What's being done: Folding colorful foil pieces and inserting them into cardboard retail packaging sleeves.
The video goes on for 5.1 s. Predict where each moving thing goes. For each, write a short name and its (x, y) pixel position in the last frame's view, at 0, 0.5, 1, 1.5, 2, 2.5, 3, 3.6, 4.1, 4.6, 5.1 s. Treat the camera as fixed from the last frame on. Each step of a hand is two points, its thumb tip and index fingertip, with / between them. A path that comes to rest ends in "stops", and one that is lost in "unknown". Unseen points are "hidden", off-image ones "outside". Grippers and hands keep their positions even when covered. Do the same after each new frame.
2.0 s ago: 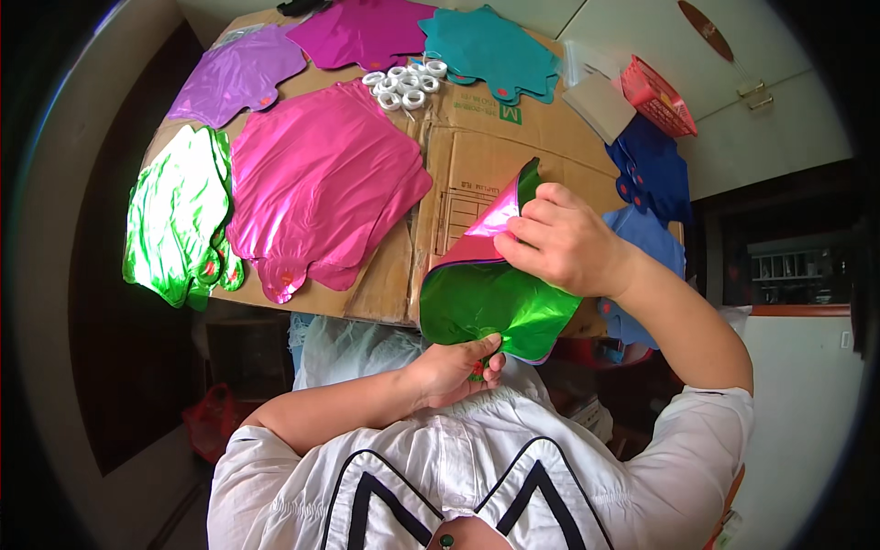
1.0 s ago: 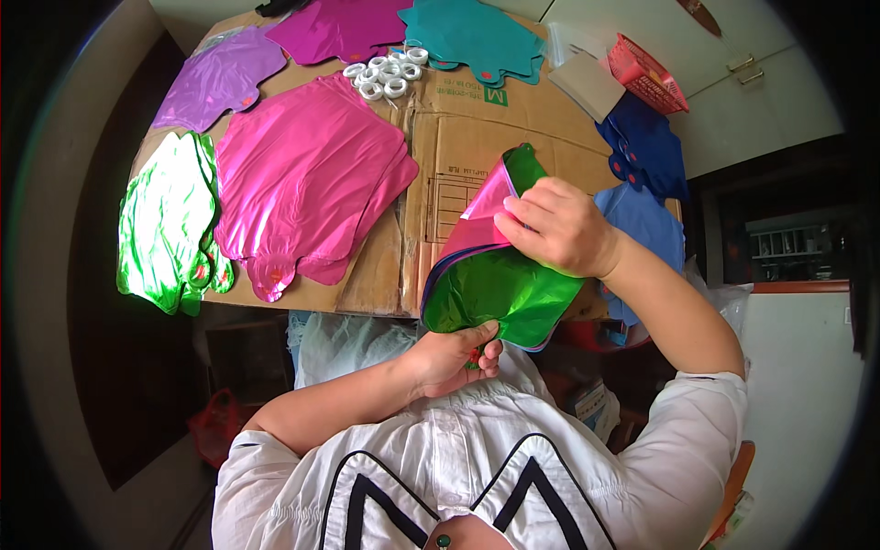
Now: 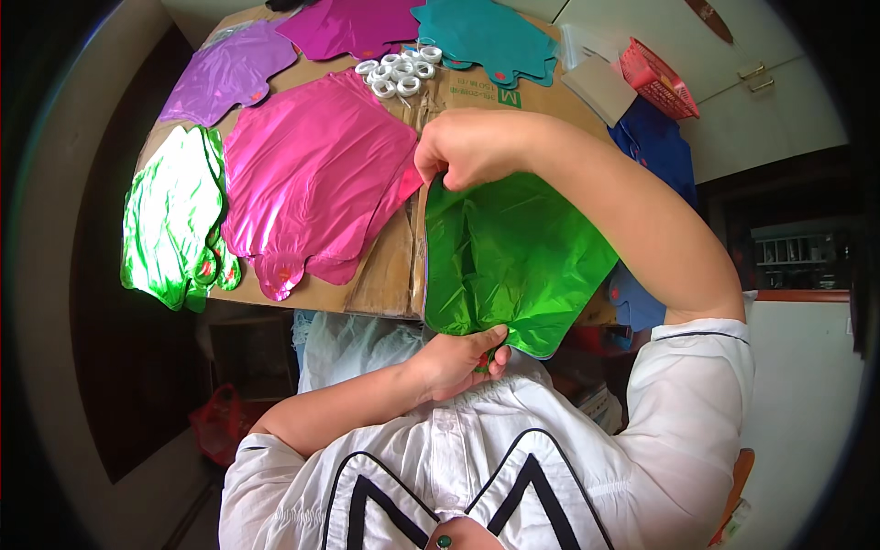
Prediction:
bundle of pink and green foil balloons: (512, 256) (513, 262) (523, 261) (508, 254) (511, 252) (508, 252) (509, 251) (511, 256) (507, 252) (482, 236) (482, 234)
left hand: (505, 325)/(505, 341) (504, 324)/(500, 337) (504, 324)/(499, 337) (495, 330)/(493, 348) (494, 334)/(492, 342) (459, 232)/(459, 213) (454, 298)/(491, 195) (450, 315)/(486, 196) (455, 317)/(475, 197) (452, 313)/(481, 186) (449, 312)/(491, 198)
right hand: (453, 177)/(435, 175) (492, 194)/(480, 188) (540, 227)/(535, 216) (510, 213)/(502, 203) (518, 217)/(514, 208) (515, 221)/(512, 212) (537, 214)/(541, 209) (560, 260)/(546, 268) (561, 239)/(577, 243) (472, 239)/(489, 224) (473, 246)/(480, 225)

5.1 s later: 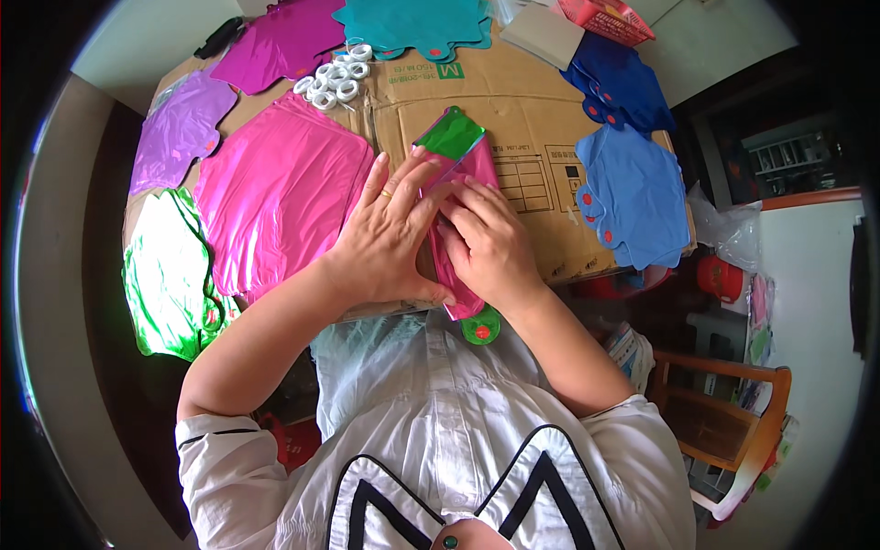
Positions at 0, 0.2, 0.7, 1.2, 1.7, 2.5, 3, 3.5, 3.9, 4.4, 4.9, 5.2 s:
bundle of pink and green foil balloons: (454, 213) (454, 219) (457, 220) (469, 223) (472, 212) (500, 342) (486, 335) (471, 313) (480, 300) (473, 328) (492, 368) (474, 355)
left hand: (443, 296)/(451, 177) (447, 302)/(461, 190) (451, 301)/(461, 198) (449, 302)/(465, 198) (450, 237)/(432, 172) (468, 317)/(500, 308) (474, 332)/(497, 283) (433, 279)/(479, 268) (468, 336)/(452, 327) (438, 311)/(451, 321) (458, 333)/(484, 318) (457, 333)/(464, 332)
right hand: (449, 227)/(450, 205) (454, 224)/(455, 207) (465, 279)/(471, 206) (501, 203)/(518, 203) (488, 212)/(481, 200) (534, 308)/(513, 306) (540, 269)/(508, 278) (510, 300)/(496, 278) (508, 317)/(499, 306) (515, 312)/(516, 333) (541, 320)/(526, 338) (532, 317)/(510, 271)

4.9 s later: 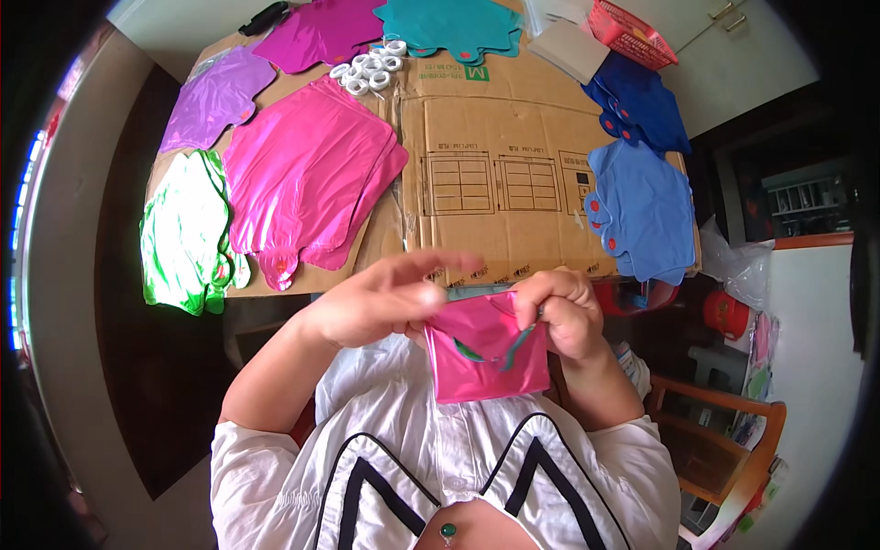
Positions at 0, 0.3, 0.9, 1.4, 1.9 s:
bundle of pink and green foil balloons: (485, 346) (470, 334) (503, 243) (624, 167) (658, 185)
left hand: (456, 304)/(483, 297) (456, 308)/(463, 311) (462, 258)/(469, 250) (549, 97)/(557, 79) (539, 58)/(538, 53)
right hand: (539, 309)/(521, 323) (530, 306)/(513, 255) (515, 275)/(503, 273) (622, 186)/(618, 188) (655, 201)/(651, 196)

